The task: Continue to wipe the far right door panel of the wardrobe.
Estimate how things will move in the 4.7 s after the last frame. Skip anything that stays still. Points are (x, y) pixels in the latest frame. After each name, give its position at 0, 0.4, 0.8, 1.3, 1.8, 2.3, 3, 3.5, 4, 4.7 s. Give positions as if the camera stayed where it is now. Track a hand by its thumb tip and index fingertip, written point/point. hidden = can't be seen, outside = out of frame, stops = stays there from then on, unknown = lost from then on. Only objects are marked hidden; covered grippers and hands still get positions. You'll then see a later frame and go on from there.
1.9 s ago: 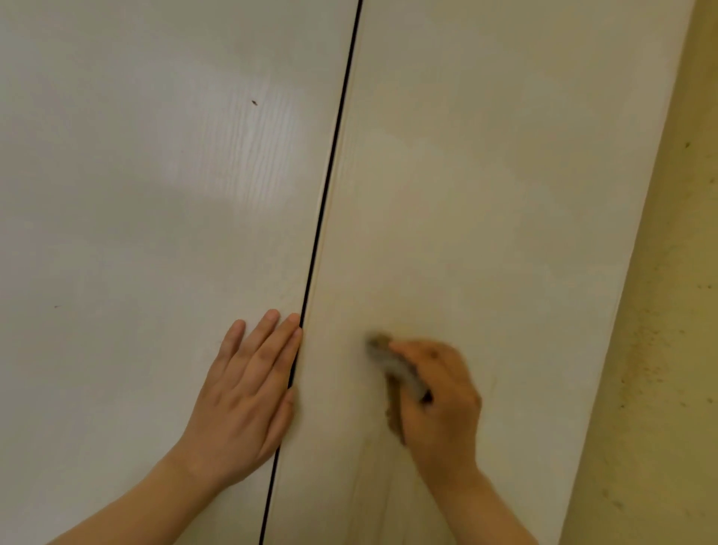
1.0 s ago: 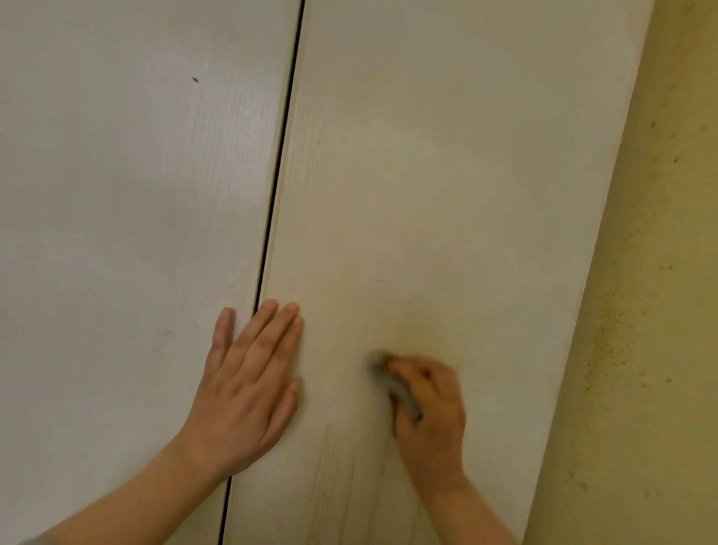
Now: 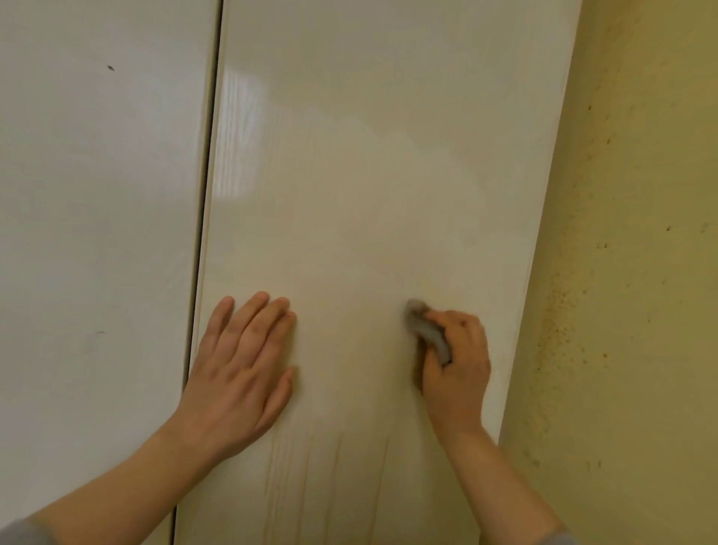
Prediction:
stained gray cleaning cloth: (426, 334) (488, 373) (460, 454) (322, 472) (204, 437) (299, 383) (324, 423) (385, 403) (383, 443) (435, 423)
left hand: (290, 361)/(285, 312) (333, 380)/(335, 330) (344, 415)/(342, 359) (178, 484)/(164, 420) (110, 476)/(130, 418) (154, 481)/(130, 417) (218, 479)/(182, 409) (234, 479)/(184, 413) (265, 491)/(218, 416) (305, 514)/(273, 434)
right hand: (435, 336)/(425, 311) (498, 375)/(492, 355) (462, 463)/(455, 440) (318, 459)/(319, 449) (225, 431)/(210, 420) (309, 381)/(303, 356) (335, 425)/(326, 400) (392, 403)/(388, 375) (398, 447)/(387, 417) (439, 427)/(436, 403)

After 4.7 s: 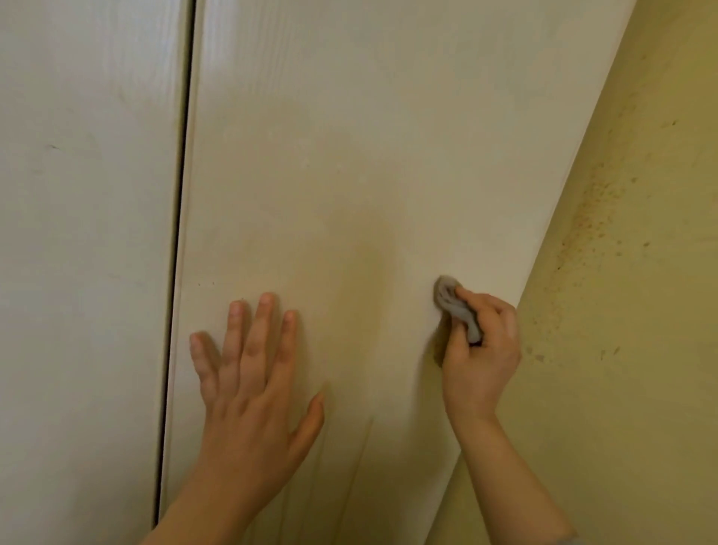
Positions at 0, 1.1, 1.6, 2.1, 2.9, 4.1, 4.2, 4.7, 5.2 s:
stained gray cleaning cloth: (454, 312) (403, 423) (250, 372) (242, 391) (296, 420) (364, 439) (354, 476) (444, 418) (462, 383)
left hand: (318, 389)/(282, 308) (273, 396)/(257, 319) (110, 379)/(125, 319) (124, 384)/(122, 320) (224, 394)/(179, 307) (303, 423)/(274, 328) (310, 432)/(287, 335) (318, 434)/(293, 338) (291, 407)/(265, 333)
right hand: (458, 317)/(457, 292) (404, 419)/(399, 399) (259, 364)/(258, 337) (267, 373)/(250, 348) (308, 410)/(300, 391) (374, 443)/(363, 424) (361, 473)/(350, 462) (452, 430)/(447, 405) (461, 384)/(473, 366)

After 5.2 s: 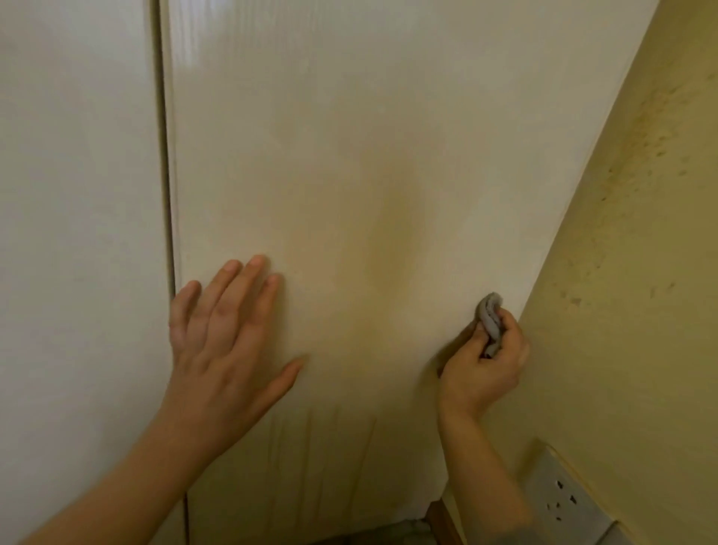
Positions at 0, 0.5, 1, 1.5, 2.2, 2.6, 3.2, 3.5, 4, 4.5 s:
stained gray cleaning cloth: (482, 328) (230, 375) (188, 472) (186, 477) (246, 446) (268, 455) (301, 460) (372, 392) (385, 426) (413, 451)
left hand: (300, 349)/(267, 272) (129, 386)/(114, 312) (121, 428)/(118, 353) (124, 423)/(117, 349) (190, 436)/(143, 353) (211, 435)/(159, 355) (231, 429)/(163, 355) stops
right hand: (481, 329)/(495, 310) (239, 369)/(231, 350) (202, 470)/(199, 458) (205, 469)/(200, 457) (260, 445)/(257, 431) (275, 454)/(269, 447) (317, 449)/(310, 449) (387, 389)/(378, 370) (395, 428)/(387, 407) (418, 455)/(411, 436)

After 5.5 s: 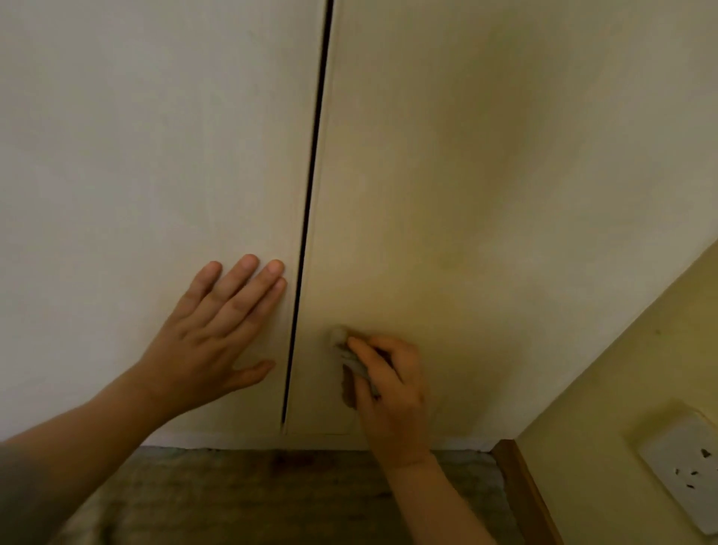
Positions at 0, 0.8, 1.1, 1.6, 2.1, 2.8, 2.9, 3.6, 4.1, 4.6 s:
stained gray cleaning cloth: (350, 360) (337, 385) (340, 409) (347, 422) (380, 410) (388, 434) (400, 423) (485, 401) (475, 442) (518, 433)
left hand: (276, 346)/(278, 268) (275, 349)/(276, 269) (276, 364)/(282, 271) (302, 377)/(294, 273) (301, 375)/(292, 270) (312, 365)/(297, 275) stops
right hand: (359, 357)/(358, 332) (351, 384)/(344, 377) (359, 415)/(349, 401) (362, 425)/(348, 414) (391, 410)/(384, 400) (400, 442)/(392, 427) (420, 432)/(407, 417) (496, 407)/(490, 382) (478, 453)/(474, 431) (518, 435)/(528, 426)

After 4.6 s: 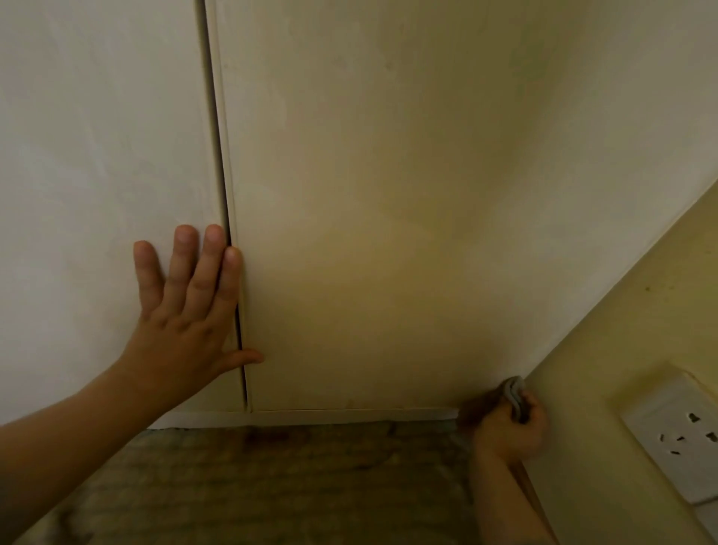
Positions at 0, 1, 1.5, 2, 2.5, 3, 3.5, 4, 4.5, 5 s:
stained gray cleaning cloth: (501, 401) (460, 394) (510, 349) (471, 415) (459, 409) (374, 416) (297, 420) (246, 407) (241, 404) (367, 394)
left hand: (267, 339)/(234, 232) (266, 339)/(234, 233) (269, 338)/(233, 234) (269, 339)/(233, 233) (269, 338)/(230, 233) (245, 349)/(231, 240) (172, 373)/(186, 285) (133, 392)/(148, 301) (152, 390)/(159, 313) (226, 403)/(249, 359)
right hand: (501, 403)/(512, 393) (467, 395)/(471, 383) (510, 351)/(519, 334) (475, 414)/(477, 399) (459, 410)/(465, 401) (373, 421)/(376, 409) (300, 422)/(300, 410) (254, 394)/(251, 388) (260, 394)/(255, 381) (386, 392)/(380, 378)

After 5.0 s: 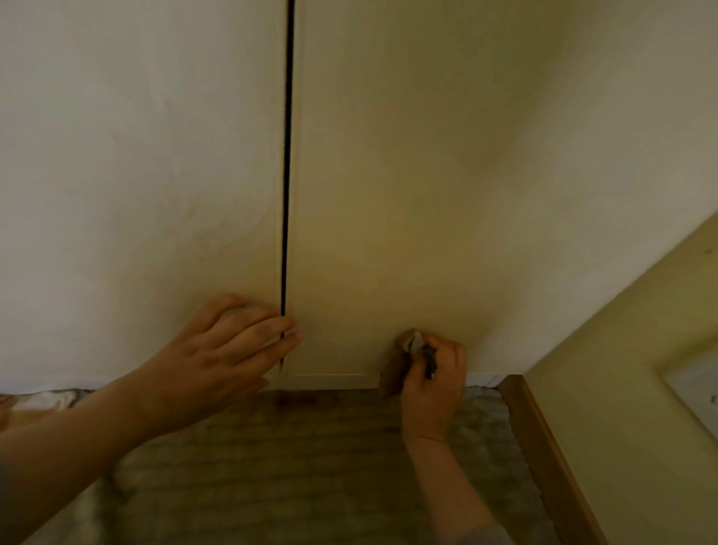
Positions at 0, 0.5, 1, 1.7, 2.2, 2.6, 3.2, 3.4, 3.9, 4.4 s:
stained gray cleaning cloth: (405, 358) (528, 369) (432, 381) (304, 395) (427, 450) outside hidden hidden hidden hidden
left hand: (269, 365)/(293, 321) (369, 383)/(384, 342) (336, 402)/(346, 367) (214, 403)/(217, 386) (327, 423)/(327, 403) (451, 298)/(415, 272) unknown
right hand: (424, 357)/(417, 343) (535, 372)/(548, 361) (441, 381)/(449, 368) (305, 393)/(308, 377) (425, 446)/(432, 426) (717, 356)/outside unknown

